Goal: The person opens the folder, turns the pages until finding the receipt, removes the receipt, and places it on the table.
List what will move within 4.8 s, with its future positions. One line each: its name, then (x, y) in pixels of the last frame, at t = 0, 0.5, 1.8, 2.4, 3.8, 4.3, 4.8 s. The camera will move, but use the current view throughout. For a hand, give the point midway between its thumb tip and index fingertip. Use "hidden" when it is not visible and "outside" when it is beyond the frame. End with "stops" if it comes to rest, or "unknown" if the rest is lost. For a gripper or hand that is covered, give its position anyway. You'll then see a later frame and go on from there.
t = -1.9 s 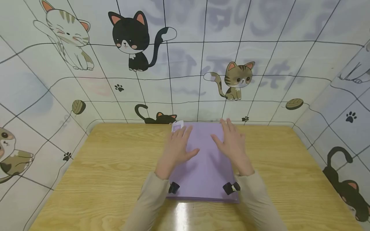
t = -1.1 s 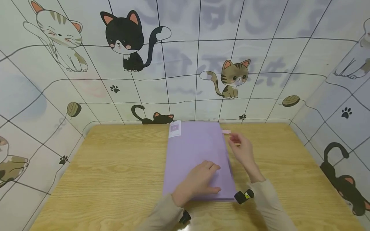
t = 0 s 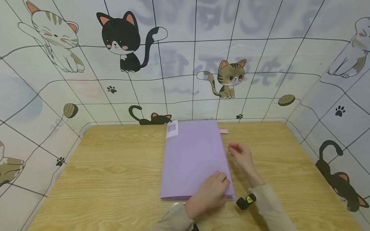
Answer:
purple folder: (195, 159) (195, 158) (175, 142) (159, 158) (158, 162) stops
left hand: (228, 190) (228, 186) (177, 166) (130, 162) (90, 191) (92, 192) (96, 193)
right hand: (232, 147) (227, 149) (216, 155) (215, 156) (215, 155) stops

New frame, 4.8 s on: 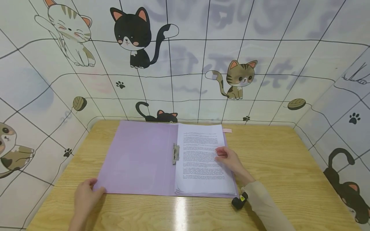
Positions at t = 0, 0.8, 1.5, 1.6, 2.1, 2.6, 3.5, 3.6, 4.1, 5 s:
left hand: (102, 186) (152, 159) (156, 160) stops
right hand: (219, 154) (218, 154) (218, 154) (218, 154) (218, 148) (219, 128) (220, 125) (220, 125) (220, 130) (223, 144)

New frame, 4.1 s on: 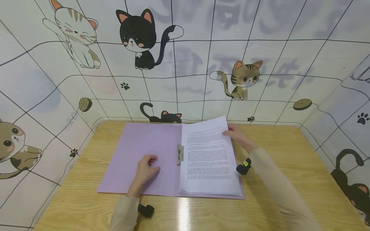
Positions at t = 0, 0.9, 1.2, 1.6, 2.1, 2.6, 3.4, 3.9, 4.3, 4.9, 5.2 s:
printed white page: (208, 157) (208, 157) (208, 156) (207, 155) (203, 152) (199, 147) (191, 149) (179, 149) (168, 151) (165, 155) (164, 155)
left hand: (160, 164) (160, 164) (160, 164) (168, 161) (193, 170) (206, 177) (191, 171) (169, 171) (154, 171) (144, 172) (144, 174)
right hand: (225, 130) (228, 145) (228, 148) (226, 145) (218, 141) (209, 139) (202, 136) (206, 138) (209, 138) (220, 131) (223, 129)

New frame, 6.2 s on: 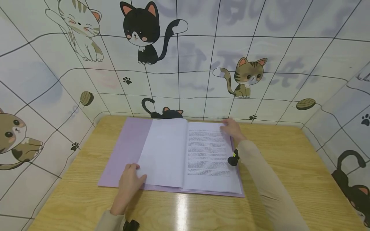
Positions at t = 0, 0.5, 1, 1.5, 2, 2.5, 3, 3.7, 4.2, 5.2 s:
printed white page: (210, 157) (210, 157) (211, 156) (211, 156) (210, 156) (210, 154) (210, 153) (209, 150) (205, 148) (199, 146)
left hand: (144, 173) (145, 173) (146, 172) (148, 173) (148, 173) (148, 173) (148, 172) (148, 173) (149, 172) (174, 174)
right hand: (224, 124) (226, 124) (227, 122) (228, 123) (227, 125) (226, 129) (224, 136) (218, 139) (209, 138) (197, 133)

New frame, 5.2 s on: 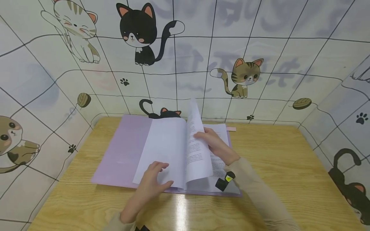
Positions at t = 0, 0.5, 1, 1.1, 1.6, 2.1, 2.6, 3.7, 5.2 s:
printed white page: (197, 146) (191, 146) (187, 145) (185, 145) (175, 147) (167, 148) (164, 151) stops
printed white page: (218, 166) (218, 166) (218, 166) (218, 166) (218, 166) (218, 166) (218, 166) (218, 166) (207, 155)
left hand: (172, 174) (187, 175) (181, 170) (178, 170) (162, 168) (149, 168) (143, 168) (142, 175) (143, 177)
right hand: (195, 133) (189, 133) (185, 134) (184, 134) (188, 135) (196, 136) (207, 133) (220, 123) (223, 122)

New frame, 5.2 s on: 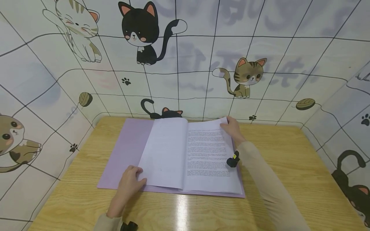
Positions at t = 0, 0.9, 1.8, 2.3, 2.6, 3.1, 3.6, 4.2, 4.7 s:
printed white page: (210, 157) (210, 154) (208, 150) (206, 148) (203, 147) (196, 145) (190, 144) (184, 145) (178, 145)
left hand: (145, 177) (146, 176) (146, 176) (146, 177) (146, 177) (146, 176) (151, 175) (168, 177) (174, 174)
right hand: (225, 122) (225, 127) (217, 135) (212, 134) (205, 132) (195, 131) (189, 131) (184, 132) (177, 133)

